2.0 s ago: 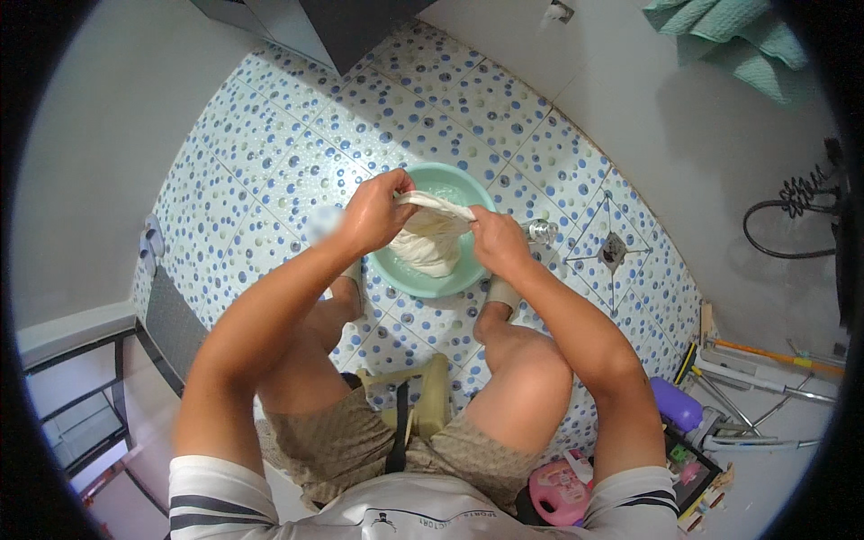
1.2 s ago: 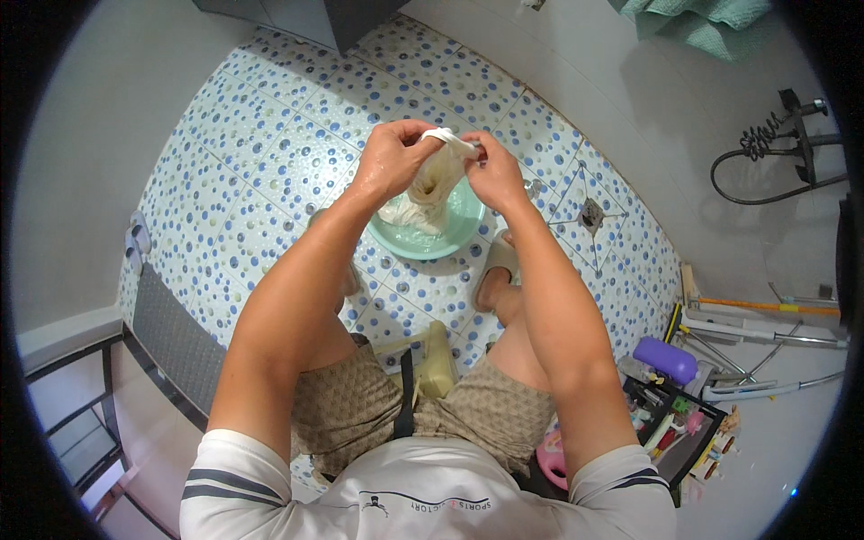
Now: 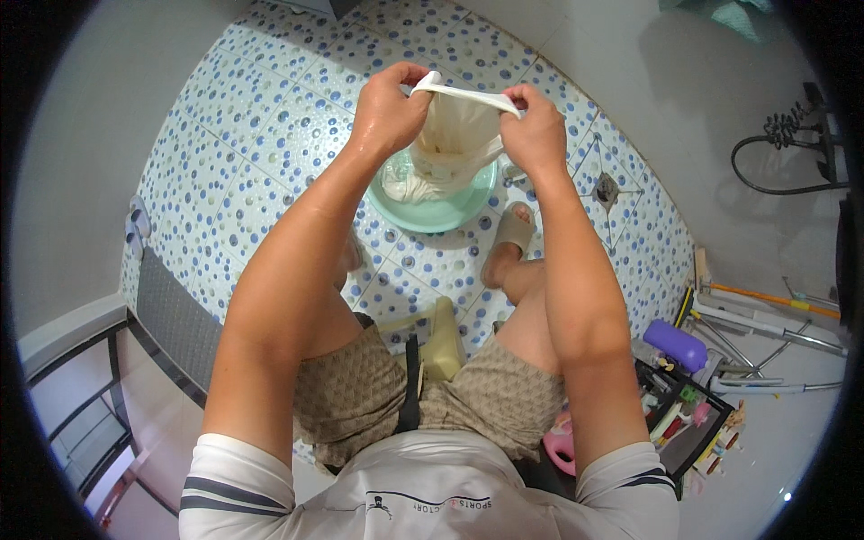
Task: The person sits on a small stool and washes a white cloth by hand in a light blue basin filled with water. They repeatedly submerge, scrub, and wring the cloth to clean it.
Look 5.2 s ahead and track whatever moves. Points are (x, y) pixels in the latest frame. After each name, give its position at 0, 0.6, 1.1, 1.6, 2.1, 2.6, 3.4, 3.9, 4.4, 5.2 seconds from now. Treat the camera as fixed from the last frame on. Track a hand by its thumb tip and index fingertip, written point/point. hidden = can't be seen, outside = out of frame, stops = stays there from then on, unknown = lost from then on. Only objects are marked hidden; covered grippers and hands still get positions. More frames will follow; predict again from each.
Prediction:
white cloth garment: (448, 140) (443, 137) (443, 132) (468, 95) (448, 134) (428, 155) (432, 162) (430, 160) (438, 166) (448, 134)
left hand: (427, 83)/(422, 73) (401, 69)/(394, 82) (394, 101)/(362, 96) (356, 29)/(354, 21) (422, 122)/(396, 117) (401, 176)/(407, 157) (417, 176)/(417, 164) (402, 159)/(395, 152) (412, 170)/(412, 163) (422, 148)/(425, 143)
right hand: (507, 112)/(503, 97) (506, 136)/(503, 126) (524, 101)/(515, 91) (630, 46)/(611, 26) (489, 114)/(494, 113) (458, 171)/(452, 165) (443, 166)/(443, 162) (451, 178)/(454, 171) (460, 181)/(458, 172) (518, 147)/(515, 133)

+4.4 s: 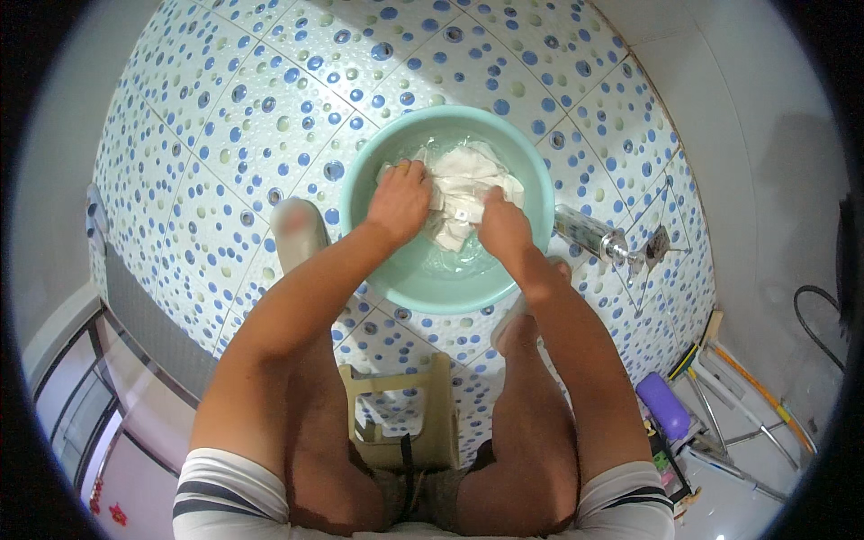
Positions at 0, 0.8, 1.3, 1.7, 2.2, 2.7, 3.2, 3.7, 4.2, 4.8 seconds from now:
white cloth garment: (463, 193) (518, 314) (480, 201) (449, 182) (452, 186) (504, 284) (455, 202) (449, 188) (467, 191) (479, 205)
left hand: (423, 198)/(424, 184) (462, 425)/(470, 417) (446, 247)/(468, 201) (439, 210)/(454, 171) (421, 215)/(430, 194) (512, 467)/(555, 427) (475, 276)/(489, 239) (435, 206)/(448, 169) (421, 190)/(422, 177) (437, 207)/(429, 189)
right hand: (489, 217)/(489, 201) (628, 365)/(635, 322) (546, 235)/(552, 206) (474, 202)/(463, 167) (500, 219)/(497, 195) (641, 333)/(626, 287) (520, 228)/(524, 197) (466, 199)/(464, 162) (533, 215)/(534, 193) (544, 213)/(561, 186)

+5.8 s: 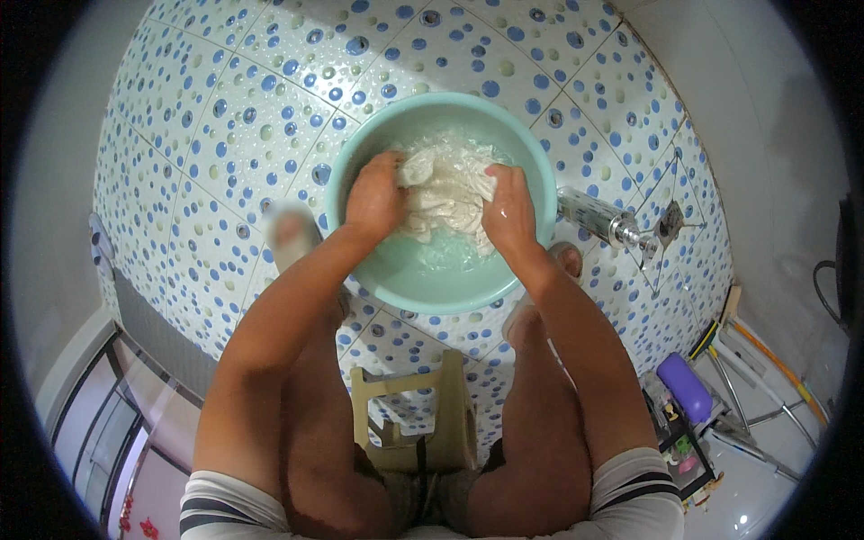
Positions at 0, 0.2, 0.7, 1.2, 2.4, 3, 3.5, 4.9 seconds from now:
white cloth garment: (445, 193) (449, 189) (438, 211) (442, 195) (440, 211) (447, 206) (446, 193) (454, 188)
left hand: (407, 189)/(399, 159) (406, 194)/(399, 179) (316, 179)/(362, 170) (345, 162)/(367, 165) (392, 191)/(387, 168) (427, 209)/(425, 178) (414, 191)/(393, 152) (437, 221)/(426, 171)
right hand: (490, 191)/(490, 166) (505, 208)/(514, 167) (543, 235)/(538, 183) (524, 197)/(526, 179) (535, 202)/(512, 204) (505, 219)/(492, 217) (504, 189)/(510, 178) (493, 200)/(495, 178)

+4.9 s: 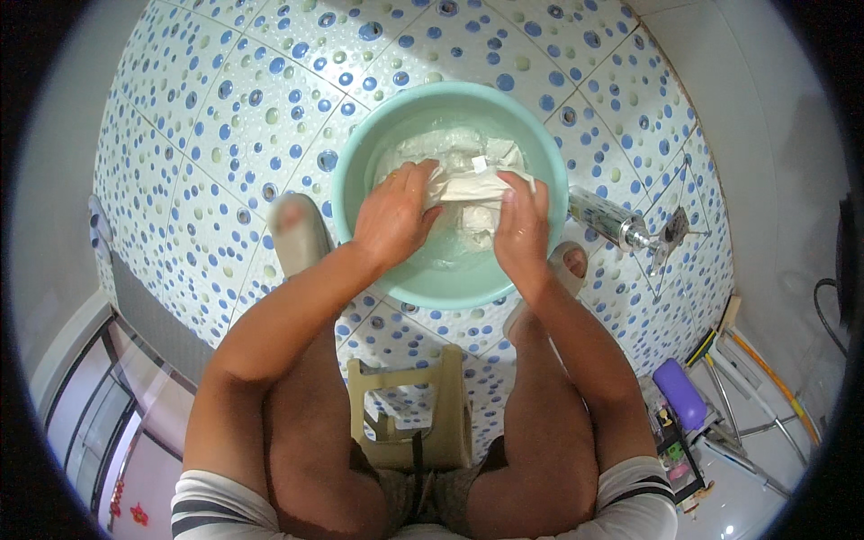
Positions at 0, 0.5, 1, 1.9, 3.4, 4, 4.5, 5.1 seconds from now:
white cloth garment: (463, 182) (455, 176) (472, 194) (489, 239) (531, 318) (451, 169) (459, 178) (501, 255)
left hand: (444, 215)/(435, 164) (445, 211)/(441, 159) (423, 199)/(418, 176) (471, 262)/(460, 239) (476, 332)/(487, 258) (455, 199)/(444, 172) (436, 190)/(433, 179) (450, 303)/(421, 255)
right hand: (501, 196)/(505, 174) (466, 203)/(475, 159) (480, 225)/(483, 205) (532, 282)/(531, 230) (585, 316)/(601, 261) (459, 198)/(464, 156) (482, 192)/(492, 170) (518, 290)/(579, 261)

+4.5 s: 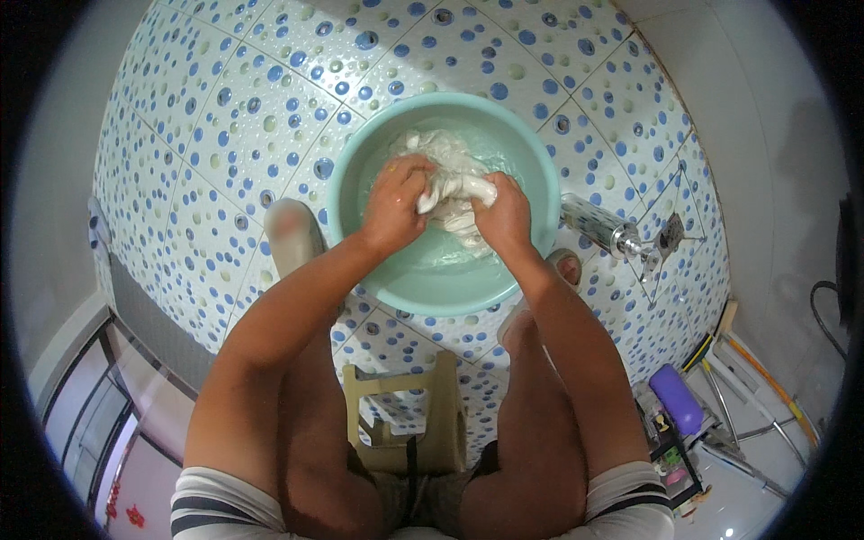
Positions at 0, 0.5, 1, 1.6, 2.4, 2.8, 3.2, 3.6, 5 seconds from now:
white cloth garment: (451, 186) (483, 264) (448, 182) (456, 187) (456, 191) (444, 193) (450, 191) (449, 190) (414, 183)
left hand: (428, 198)/(425, 187) (431, 311)/(404, 265) (431, 201)/(443, 176) (413, 190)/(429, 172) (432, 190)/(425, 156) (440, 204)/(444, 170) (413, 192)/(411, 174) (462, 254)/(466, 254) (411, 174)/(445, 194)
right hand: (474, 200)/(484, 178) (503, 298)/(563, 269) (459, 209)/(454, 167) (473, 203)/(475, 177) (499, 200)/(504, 167) (453, 194)/(459, 162) (467, 209)/(485, 199) (498, 195)/(475, 189) (435, 238)/(435, 202)

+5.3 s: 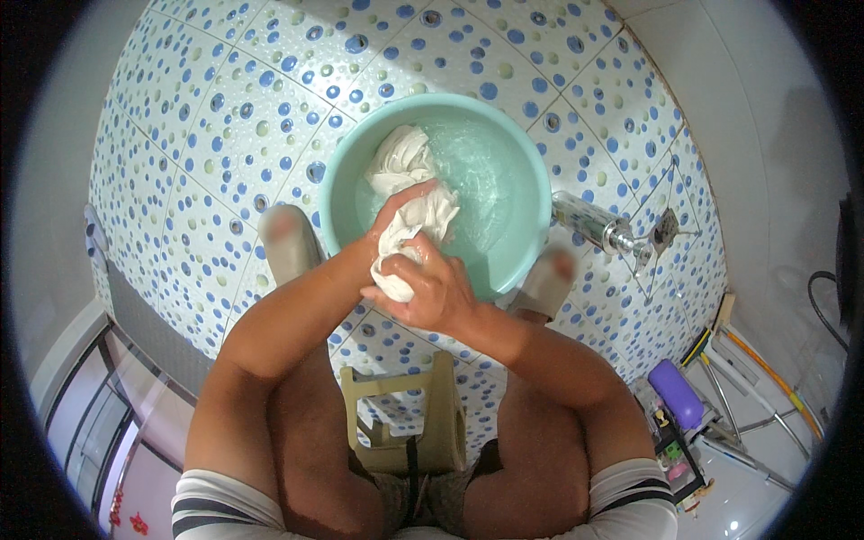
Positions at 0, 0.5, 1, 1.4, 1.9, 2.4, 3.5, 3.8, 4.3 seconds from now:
white cloth garment: (410, 209) (414, 179) (409, 185) (422, 188) (413, 180) (420, 208) (422, 189) (424, 175) (429, 175)
left hand: (427, 180)/(442, 195) (427, 198)/(402, 190) (408, 177)/(441, 188) (423, 187)/(438, 197) (436, 206)/(406, 217) (448, 184)/(464, 205) (435, 180)/(456, 203) (431, 210)/(433, 204) (413, 201)/(369, 200)
right hand: (377, 289)/(384, 268) (450, 201)/(456, 172) (421, 237)/(416, 215) (409, 237)/(418, 230) (455, 205)/(466, 168) (383, 295)/(382, 277) (397, 270)/(394, 260) (407, 251)/(417, 247) (444, 226)/(457, 191)

